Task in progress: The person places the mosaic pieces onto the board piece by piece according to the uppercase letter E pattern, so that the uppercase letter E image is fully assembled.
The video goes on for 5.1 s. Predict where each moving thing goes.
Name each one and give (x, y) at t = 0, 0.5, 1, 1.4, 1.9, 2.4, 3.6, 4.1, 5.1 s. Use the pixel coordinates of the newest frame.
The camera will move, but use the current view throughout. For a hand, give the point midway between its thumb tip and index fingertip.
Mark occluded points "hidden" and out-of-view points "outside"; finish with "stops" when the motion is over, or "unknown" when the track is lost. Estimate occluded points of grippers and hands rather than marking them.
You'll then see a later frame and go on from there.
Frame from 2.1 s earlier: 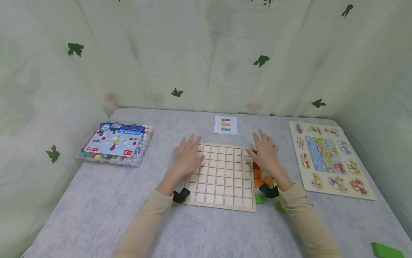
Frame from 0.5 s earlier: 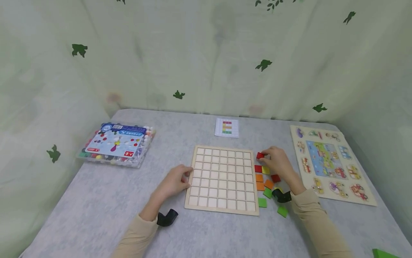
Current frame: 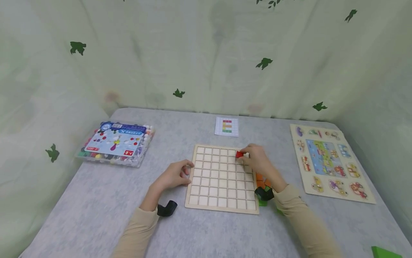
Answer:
red square tile: (239, 154) (220, 158) (217, 158) stops
red square tile: (258, 168) (258, 168) (258, 168) (258, 168) (258, 168) (258, 168) (258, 167) (255, 159) (225, 158)
right hand: (233, 156) (214, 158) (210, 158) (208, 158) (225, 155) (249, 157) (251, 166) (249, 160) (218, 158)

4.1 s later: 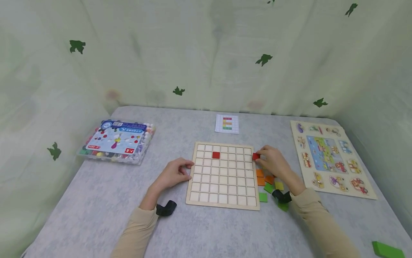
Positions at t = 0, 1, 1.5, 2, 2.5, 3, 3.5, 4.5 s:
red square tile: (256, 156) (225, 155) stops
right hand: (249, 157) (218, 155) (218, 155) (217, 156) (229, 156) (256, 162) (272, 170) (272, 172)

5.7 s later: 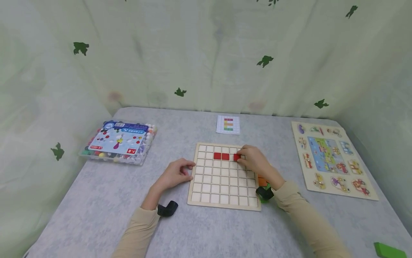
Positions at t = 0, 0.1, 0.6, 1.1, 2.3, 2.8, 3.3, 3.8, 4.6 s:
yellow square tile: (269, 165) (269, 165) (269, 165) (269, 165) (268, 166) (267, 166) (265, 163) (246, 161) (220, 162)
right hand: (230, 158) (229, 157) (228, 157) (227, 156) (262, 164) (262, 166) (259, 164) (240, 161) (215, 162)

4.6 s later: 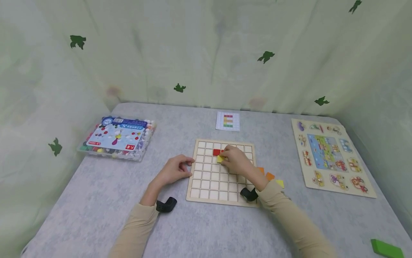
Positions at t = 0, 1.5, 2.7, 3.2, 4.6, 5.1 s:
orange square tile: (261, 171) hidden (260, 171) (260, 170) (219, 167) (217, 168)
right hand: (214, 159) (226, 160) (255, 170) (253, 170) (212, 167) (210, 168)

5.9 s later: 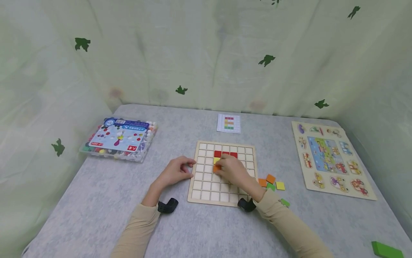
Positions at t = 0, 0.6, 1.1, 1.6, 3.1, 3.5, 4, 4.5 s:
orange square tile: (263, 182) (263, 182) (263, 182) (263, 183) (246, 169) (231, 170) (226, 170) (224, 169)
right hand: (210, 169) (233, 167) (253, 172) (257, 178) (239, 170) (224, 171) (219, 170) (218, 170)

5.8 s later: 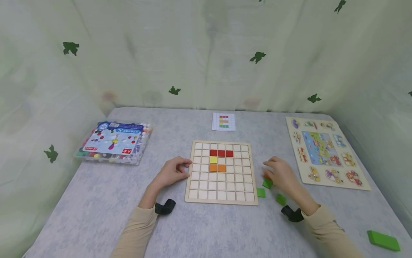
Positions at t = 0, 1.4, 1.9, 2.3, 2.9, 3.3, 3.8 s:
orange square tile: (267, 176) (258, 169) (238, 168) (231, 169) stops
right hand: (257, 167) (252, 170) (232, 169) (225, 169) (223, 169) (232, 169) (257, 173)

